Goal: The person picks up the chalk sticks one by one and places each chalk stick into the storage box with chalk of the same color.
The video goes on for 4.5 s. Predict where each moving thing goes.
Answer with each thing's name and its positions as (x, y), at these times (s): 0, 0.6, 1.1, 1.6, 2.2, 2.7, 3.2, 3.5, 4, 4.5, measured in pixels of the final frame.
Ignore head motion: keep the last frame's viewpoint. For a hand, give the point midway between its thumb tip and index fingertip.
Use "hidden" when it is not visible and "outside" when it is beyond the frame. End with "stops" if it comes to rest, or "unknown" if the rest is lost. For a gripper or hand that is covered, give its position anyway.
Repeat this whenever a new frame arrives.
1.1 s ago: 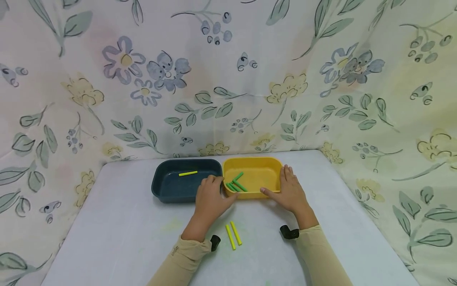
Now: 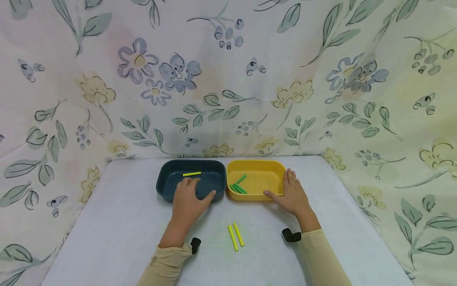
left hand: (206, 187) (191, 183) (178, 180) (176, 183) (176, 185) unknown

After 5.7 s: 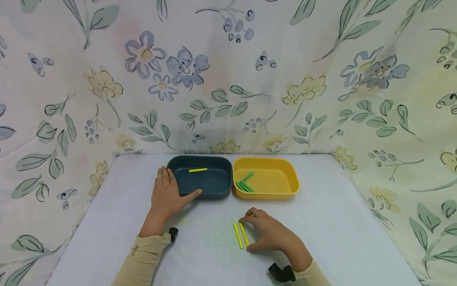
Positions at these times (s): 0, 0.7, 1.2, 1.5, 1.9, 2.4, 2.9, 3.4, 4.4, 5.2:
yellow chalk stick: (244, 234) (242, 229) (238, 220) (237, 213) (237, 200) (236, 186) (229, 178) (225, 177) (220, 185) (220, 185)
right hand: (241, 238) (241, 232) (237, 222) (235, 215) (235, 203) (234, 187) (228, 178) (223, 178) (220, 178) (233, 213)

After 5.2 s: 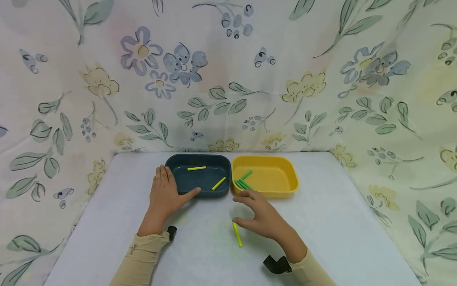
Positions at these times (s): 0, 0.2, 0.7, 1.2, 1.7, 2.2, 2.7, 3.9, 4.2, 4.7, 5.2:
yellow chalk stick: (238, 234) (238, 234) (238, 234) (238, 235) (237, 236) (236, 231) (233, 208) (226, 178) (224, 176) (222, 178) (220, 182)
right hand: (231, 212) (236, 223) (236, 234) (236, 238) (235, 239) (235, 233) (232, 209) (225, 179) (224, 178) (222, 178) unknown

